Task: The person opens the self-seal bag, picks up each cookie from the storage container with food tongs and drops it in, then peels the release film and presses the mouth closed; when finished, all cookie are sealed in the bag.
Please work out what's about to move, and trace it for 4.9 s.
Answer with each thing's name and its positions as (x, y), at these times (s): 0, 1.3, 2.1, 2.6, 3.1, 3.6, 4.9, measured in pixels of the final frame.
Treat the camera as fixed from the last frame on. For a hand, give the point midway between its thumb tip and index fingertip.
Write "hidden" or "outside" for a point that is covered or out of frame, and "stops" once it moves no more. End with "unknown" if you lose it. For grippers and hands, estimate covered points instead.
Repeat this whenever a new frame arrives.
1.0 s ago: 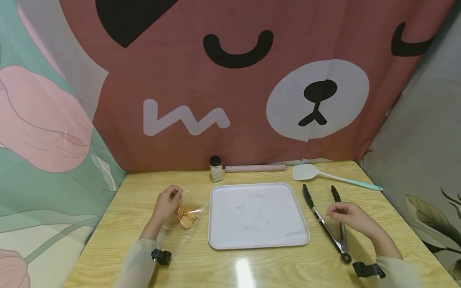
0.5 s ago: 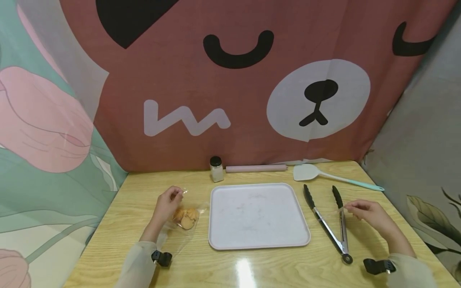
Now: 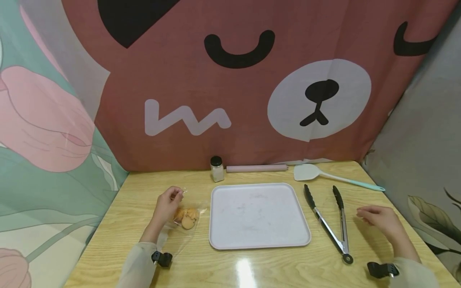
clear plastic bag of cookies: (186, 218) (200, 209) (236, 209) (237, 209) (249, 207) (253, 210) (255, 218)
left hand: (184, 193) (196, 179) (233, 178) (234, 180) (223, 182) (222, 190) (233, 200)
right hand: (360, 210) (253, 210) (261, 193) (263, 198) (272, 192) (272, 193) (273, 197)

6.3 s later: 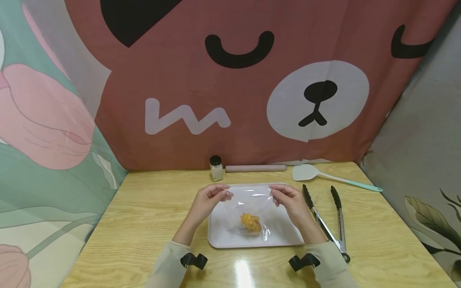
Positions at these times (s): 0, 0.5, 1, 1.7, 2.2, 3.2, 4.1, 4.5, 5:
clear plastic bag of cookies: (250, 215) (250, 216) (251, 216) (252, 216) (255, 216) (257, 212) (256, 209) (235, 214) (191, 234)
left hand: (231, 191) (230, 195) (231, 198) (231, 199) (234, 201) (235, 199) (233, 196) (212, 199) (170, 214)
right hand: (273, 190) (274, 194) (275, 194) (274, 195) (274, 195) (278, 189) (276, 190) (258, 194) (219, 215)

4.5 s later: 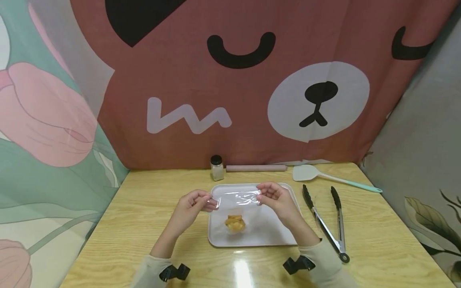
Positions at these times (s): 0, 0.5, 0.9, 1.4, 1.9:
clear plastic bag of cookies: (236, 213) (192, 232) (178, 229) (183, 220) (184, 217)
left hand: (213, 198) (171, 212) (158, 206) (170, 195) (174, 193)
right hand: (258, 194) (219, 214) (201, 205) (205, 193) (207, 191)

